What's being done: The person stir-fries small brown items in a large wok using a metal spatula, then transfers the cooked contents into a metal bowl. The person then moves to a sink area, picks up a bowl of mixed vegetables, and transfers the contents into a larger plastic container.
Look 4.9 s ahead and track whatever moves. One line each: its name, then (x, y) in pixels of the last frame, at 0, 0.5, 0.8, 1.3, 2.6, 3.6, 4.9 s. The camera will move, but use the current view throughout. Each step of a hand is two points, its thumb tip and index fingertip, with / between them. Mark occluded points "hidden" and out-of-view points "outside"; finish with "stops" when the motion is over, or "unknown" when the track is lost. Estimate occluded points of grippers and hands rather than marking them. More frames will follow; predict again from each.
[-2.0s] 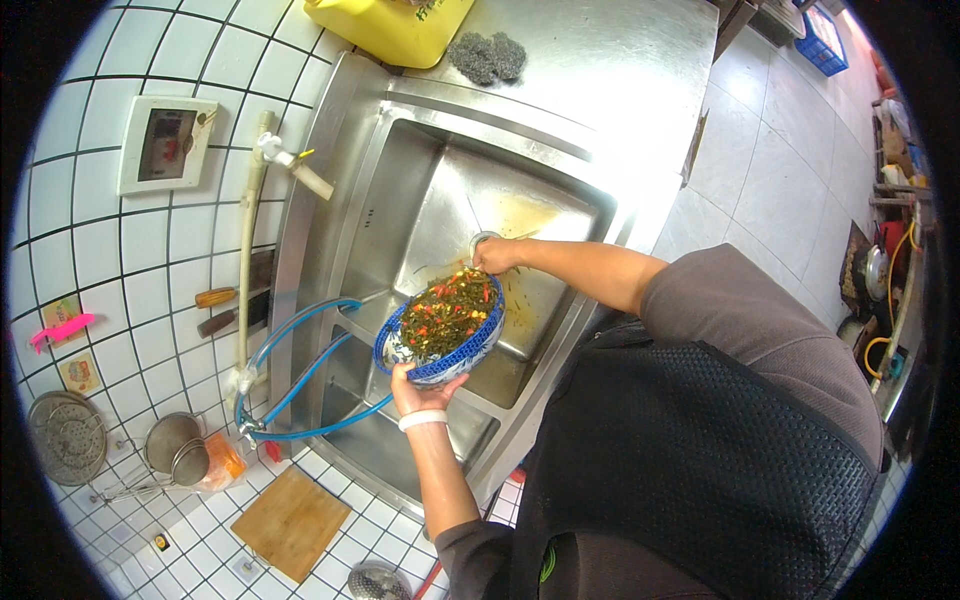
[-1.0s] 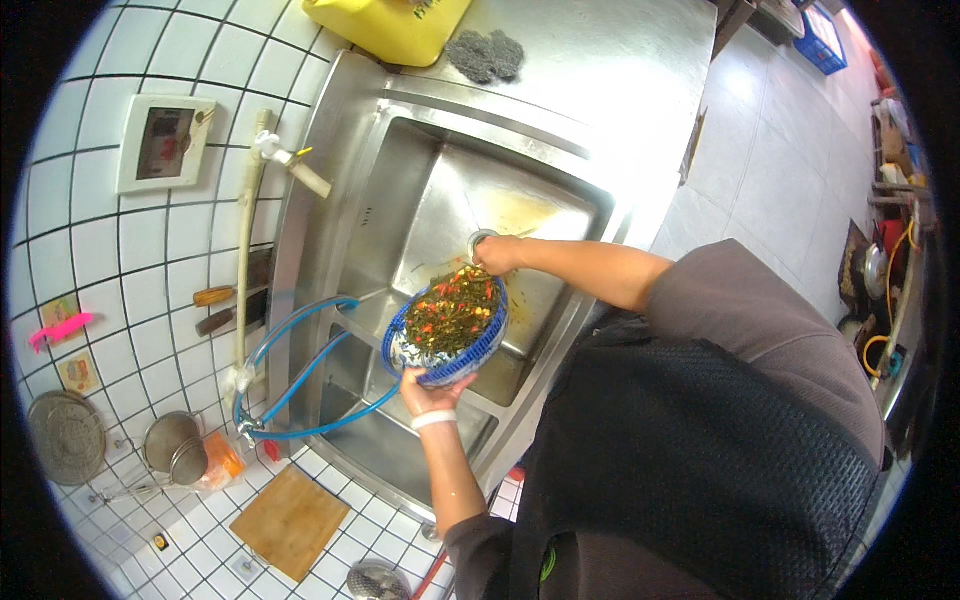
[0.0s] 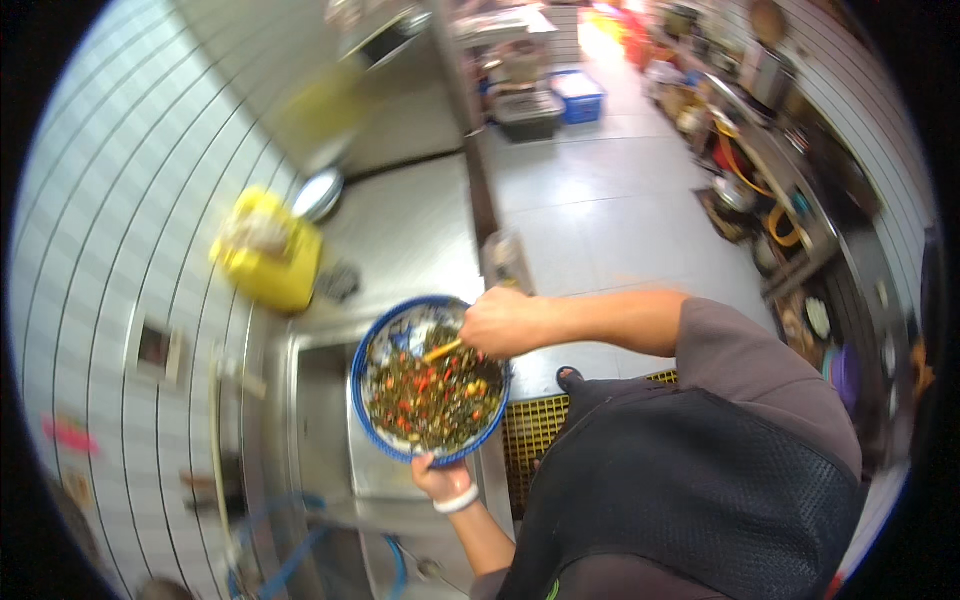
blue and white patterned bowl of vegetables: (430, 379) (450, 354) (447, 259) (471, 137) (462, 128) (465, 150) (475, 147)
pair of yellow chopsticks: (442, 351) (478, 379) (485, 285) (500, 153) (490, 117) (497, 138) (488, 123)
translucent plastic container lid: (525, 103) (525, 103) (525, 103) (525, 103) (525, 103) (488, 124) (468, 93)
left hand: (429, 455)/(416, 418) (433, 416)/(436, 377) (431, 320)/(431, 289) (452, 168)/(456, 157) (465, 126)/(457, 137) (474, 145)/(468, 157) (475, 150)/(469, 158)
right hand: (490, 336)/(496, 329) (497, 417)/(477, 374) (549, 228)/(537, 189) (678, 243)/(679, 245) (510, 134)/(517, 145) (521, 133)/(522, 145) (496, 109)/(501, 110)

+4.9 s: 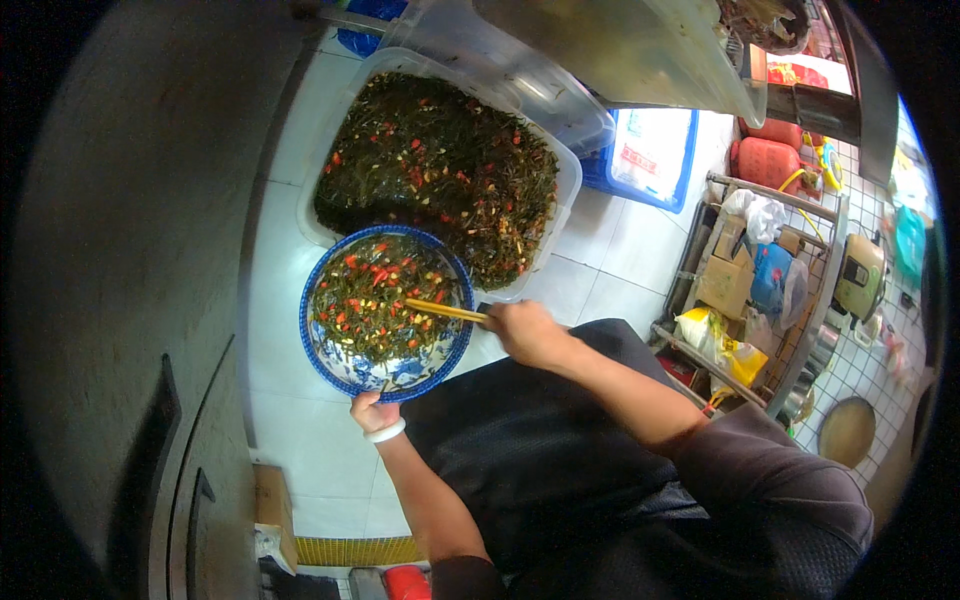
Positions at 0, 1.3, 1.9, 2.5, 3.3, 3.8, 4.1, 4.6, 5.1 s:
pair of yellow chopsticks: (450, 312) hidden (558, 244) (558, 244) (564, 268) (517, 247) (529, 212) (515, 279) (494, 271)
right hand: (492, 323)/(499, 324) (537, 235)/(541, 231) (484, 239)/(473, 228) (611, 177)/(613, 184) (590, 285)/(589, 289) (524, 247)/(511, 255) (523, 221)/(523, 231) (541, 298)/(543, 294) (499, 265)/(490, 263)

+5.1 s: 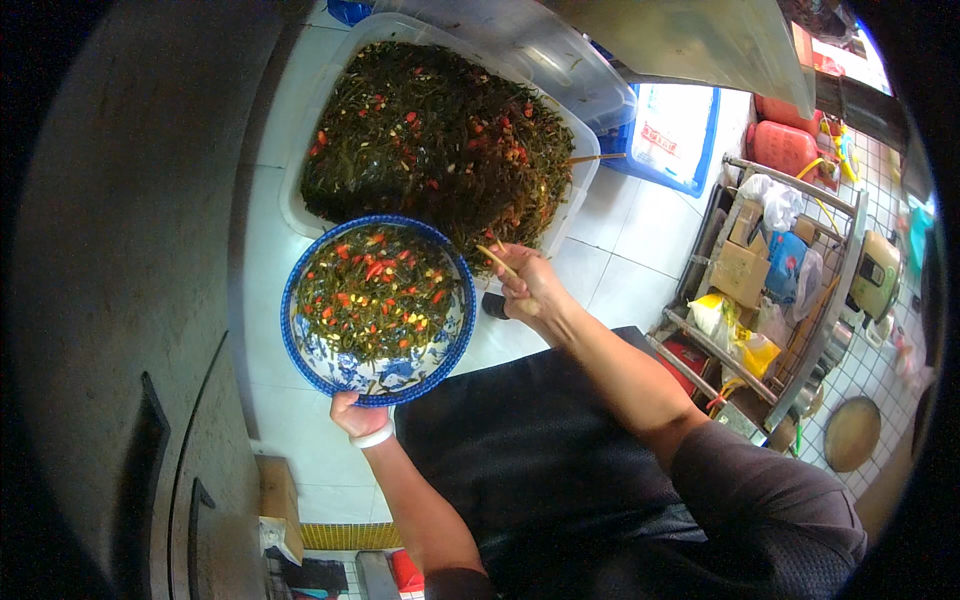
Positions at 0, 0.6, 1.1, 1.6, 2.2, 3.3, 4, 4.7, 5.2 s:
pair of yellow chopsticks: (499, 261) (559, 234) (511, 212) (551, 222) (509, 216) (482, 227) hidden hidden (531, 290)
right hand: (506, 252)/(495, 250) (593, 243)/(587, 248) (498, 226)/(506, 221) (584, 236)/(571, 221) (509, 227)/(522, 206) (472, 231)/(492, 226) (477, 215)/(495, 220) (538, 262)/(559, 265) (578, 306)/(588, 305)

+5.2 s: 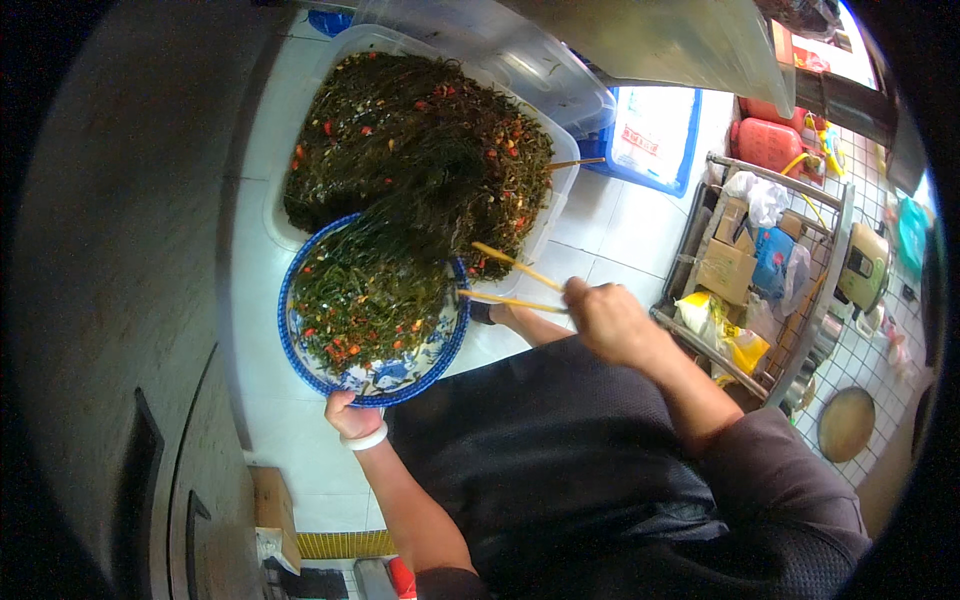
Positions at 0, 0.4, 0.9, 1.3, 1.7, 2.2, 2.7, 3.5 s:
pair of yellow chopsticks: (519, 285) (516, 255) (503, 250) (503, 229) (504, 207) (504, 170) (485, 184) (446, 244)
right hand: (566, 303)/(576, 302) (525, 264)/(528, 272) (507, 251)/(510, 256) (502, 212)/(508, 237) (536, 201)/(538, 218) (540, 197)/(544, 179) (487, 204)/(495, 202) (477, 288)/(495, 294)

